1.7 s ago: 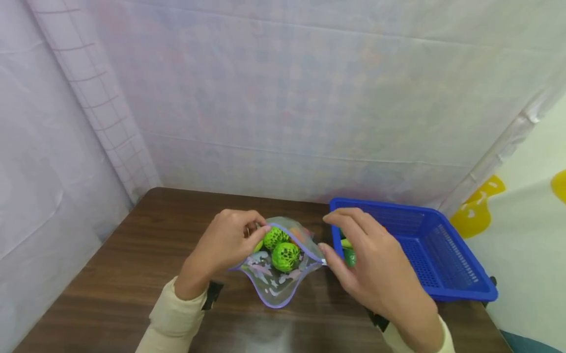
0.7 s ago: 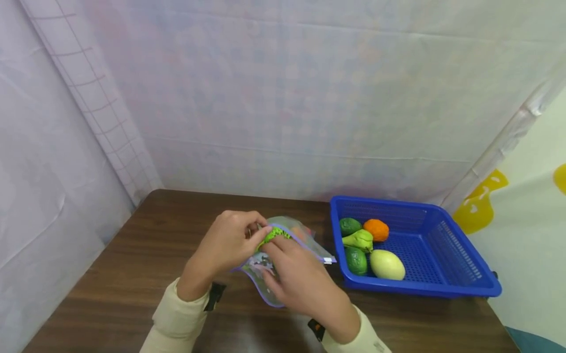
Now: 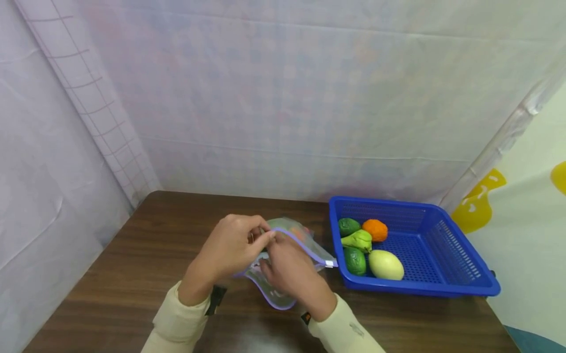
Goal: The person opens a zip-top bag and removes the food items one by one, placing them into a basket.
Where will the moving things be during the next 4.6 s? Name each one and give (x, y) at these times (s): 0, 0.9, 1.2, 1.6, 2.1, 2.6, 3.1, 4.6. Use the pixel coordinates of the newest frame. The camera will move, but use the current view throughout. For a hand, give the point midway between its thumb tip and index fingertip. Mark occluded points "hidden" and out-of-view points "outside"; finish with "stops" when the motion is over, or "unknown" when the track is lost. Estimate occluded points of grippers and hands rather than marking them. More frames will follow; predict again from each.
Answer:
round ridged green fruit: hidden hidden hidden hidden (278, 258) (276, 265) (280, 278) (369, 205)
right hand: (260, 249) (273, 251) (278, 254) (277, 255) (271, 258) (264, 258) (268, 274) (355, 205)

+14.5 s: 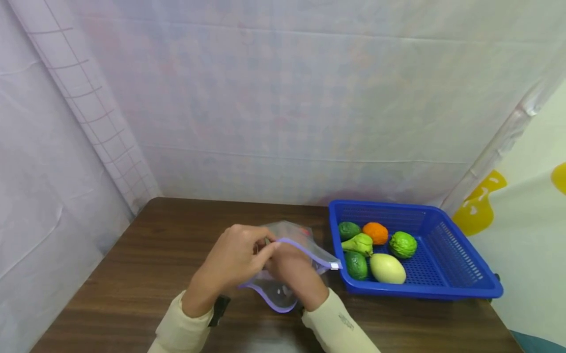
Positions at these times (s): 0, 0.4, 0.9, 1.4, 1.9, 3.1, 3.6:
green custard apple with dark spots: hidden (268, 256) (267, 260) (267, 267) (268, 283) (332, 244) hidden
left hand: (277, 246) (273, 242) (269, 238) stops
right hand: (265, 258) (265, 260) (263, 258) (262, 264) (259, 285) (330, 251) unknown

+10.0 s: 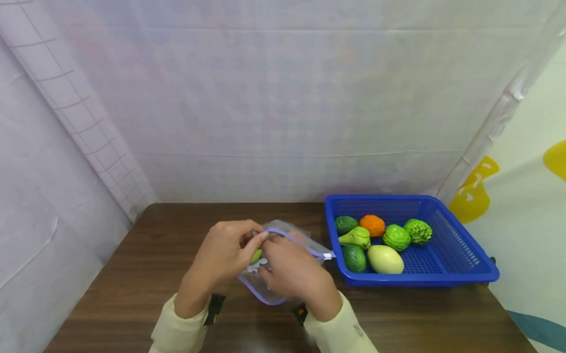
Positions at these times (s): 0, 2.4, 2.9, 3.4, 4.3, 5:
smooth lime-green apple: (256, 255) hidden hidden (259, 266) (261, 272) hidden
left hand: (263, 236) (279, 244) (275, 240) (269, 238) (263, 234) unknown

